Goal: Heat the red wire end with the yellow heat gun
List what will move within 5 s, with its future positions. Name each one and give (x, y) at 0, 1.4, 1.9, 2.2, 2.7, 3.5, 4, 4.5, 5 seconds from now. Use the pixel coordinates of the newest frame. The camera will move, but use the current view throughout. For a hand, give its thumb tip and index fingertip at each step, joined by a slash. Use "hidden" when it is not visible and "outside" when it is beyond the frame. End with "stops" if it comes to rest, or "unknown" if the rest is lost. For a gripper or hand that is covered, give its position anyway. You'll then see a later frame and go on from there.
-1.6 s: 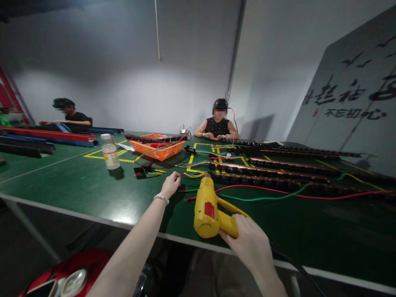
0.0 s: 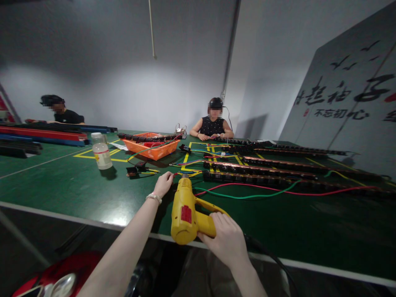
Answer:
yellow heat gun: (186, 213) (202, 206) (184, 209) (174, 210) (186, 211) (204, 205) (189, 206) (172, 207) (181, 210)
right hand: (200, 231)/(210, 224) (213, 224)/(224, 222) (197, 226)/(207, 222) (187, 229)/(197, 222) (200, 229)/(209, 221) (215, 222)/(225, 217) (199, 224)/(211, 220) (183, 225)/(195, 221) (193, 229)/(204, 222)

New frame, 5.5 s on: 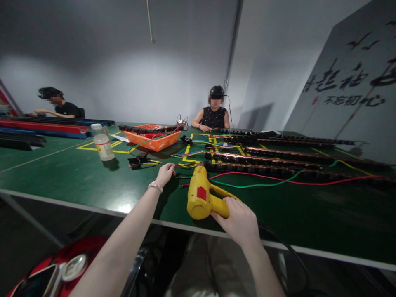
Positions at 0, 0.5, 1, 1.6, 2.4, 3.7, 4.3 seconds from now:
yellow heat gun: (201, 194) (202, 193) (179, 200) (187, 202) (211, 195) (177, 200) (188, 201)
right hand: (212, 211)/(223, 206) (211, 210)/(224, 207) (192, 218)/(203, 210) (200, 219)/(211, 211) (222, 210)/(233, 207) (190, 217)/(201, 209) (201, 217)/(212, 208)

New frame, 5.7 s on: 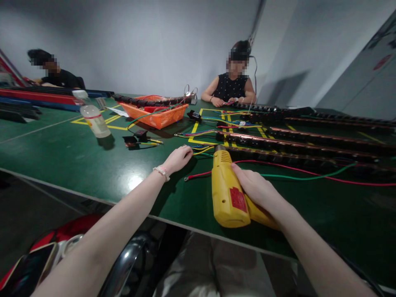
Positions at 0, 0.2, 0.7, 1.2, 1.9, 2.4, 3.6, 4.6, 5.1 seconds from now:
yellow heat gun: (230, 191) (231, 191) (210, 190) (210, 188) (190, 186) (190, 185) (219, 187) (196, 188) (218, 186)
left hand: (192, 153)/(193, 157) (193, 153)/(194, 157) (192, 156)/(192, 151) (189, 155)/(187, 150) (180, 147)/(183, 147) (184, 151)/(187, 149) (184, 147)/(187, 147) stops
right hand: (232, 164)/(232, 177) (231, 163)/(231, 176) (212, 164)/(213, 180) (220, 176)/(216, 179) (202, 176)/(201, 180) (204, 177)/(202, 180) (230, 181)/(226, 183) (212, 181)/(208, 182) (232, 181)/(230, 185)

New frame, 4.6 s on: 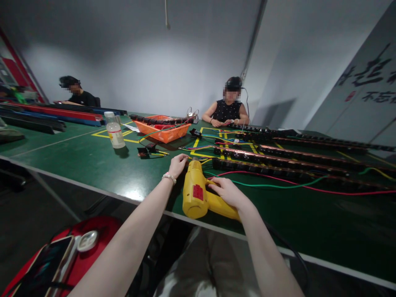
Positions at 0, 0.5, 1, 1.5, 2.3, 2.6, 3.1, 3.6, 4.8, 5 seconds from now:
yellow heat gun: (197, 191) (214, 190) (209, 191) (192, 191) (201, 191) (212, 190) (212, 191) (191, 191) (216, 191) (209, 191)
right hand: (209, 184)/(206, 186) (225, 185)/(224, 189) (221, 185)/(221, 190) (205, 184)/(203, 186) (214, 187)/(212, 189) (224, 188)/(223, 189) (225, 188)/(223, 190) (204, 186)/(201, 185) (229, 187)/(227, 188) (223, 187)/(221, 189)

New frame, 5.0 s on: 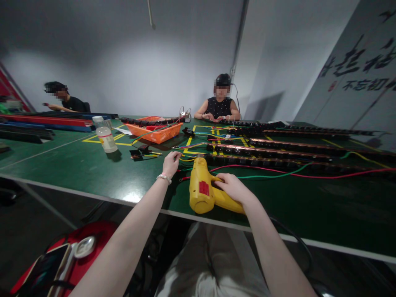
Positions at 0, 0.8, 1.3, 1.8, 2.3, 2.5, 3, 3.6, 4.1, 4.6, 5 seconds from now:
yellow heat gun: (202, 186) (185, 188) (206, 185) (208, 185) (185, 188) (184, 188) (198, 187) (212, 185) (205, 185) (185, 188) (188, 188)
right hand: (215, 182)/(214, 183) (199, 182)/(195, 182) (218, 181)/(215, 182) (220, 181)/(219, 183) (199, 183)/(197, 182) (197, 182)/(194, 181) (210, 182)/(208, 183) (222, 181)/(221, 183) (216, 181)/(215, 182) (198, 182)/(195, 181) (200, 182)/(197, 180)

